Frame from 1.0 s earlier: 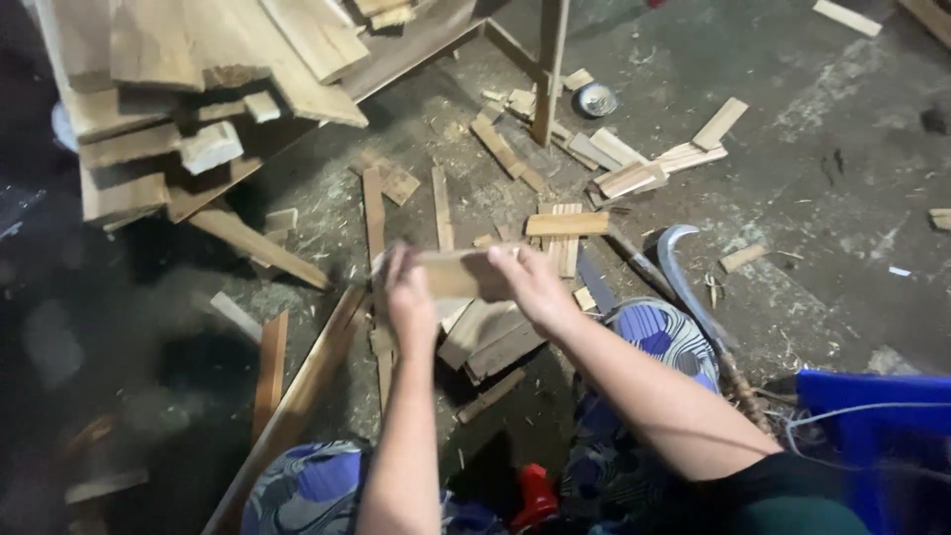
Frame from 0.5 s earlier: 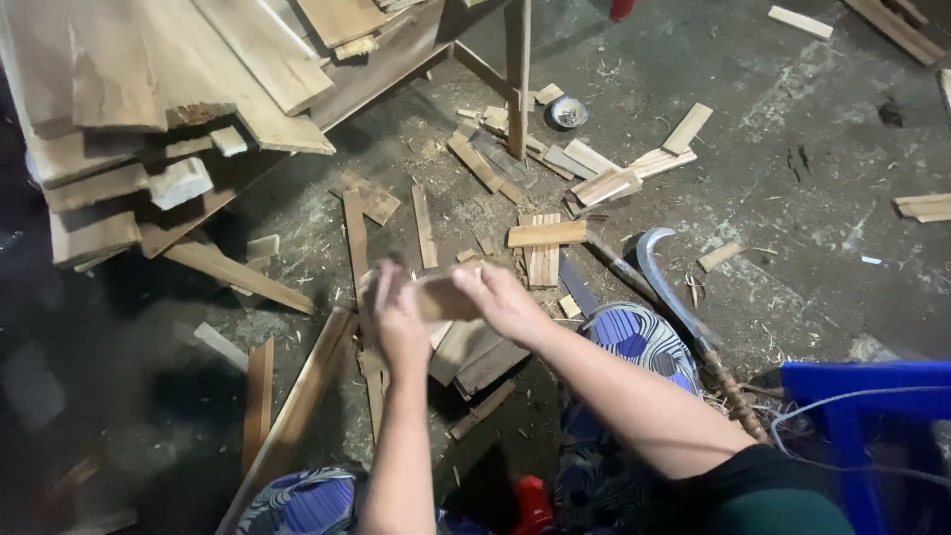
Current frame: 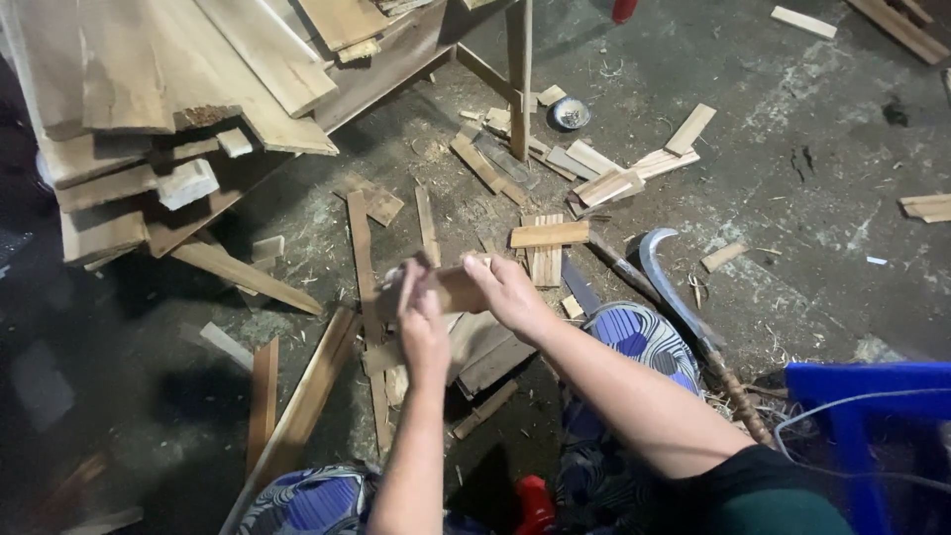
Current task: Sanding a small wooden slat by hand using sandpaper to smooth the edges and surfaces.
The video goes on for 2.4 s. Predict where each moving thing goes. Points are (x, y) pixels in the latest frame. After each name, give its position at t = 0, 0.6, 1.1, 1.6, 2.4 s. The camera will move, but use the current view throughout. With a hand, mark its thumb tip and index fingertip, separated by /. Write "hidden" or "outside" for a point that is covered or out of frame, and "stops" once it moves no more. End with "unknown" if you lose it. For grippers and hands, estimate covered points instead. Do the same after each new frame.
small pale wooden slat: (446, 290) (799, 125) (435, 295) (585, 133) (562, 145)
reddish sandpaper piece: (412, 282) (374, 285) (411, 285) (368, 280) (401, 273)
left hand: (427, 292)/(414, 265) (361, 289)/(367, 286) (428, 290)/(417, 263) (379, 301)/(384, 301) (405, 293)/(414, 296)
right hand: (464, 259)/(457, 278) (789, 178)/(796, 163) (466, 278)/(464, 290) (649, 174)/(646, 177) (593, 204)/(598, 206)

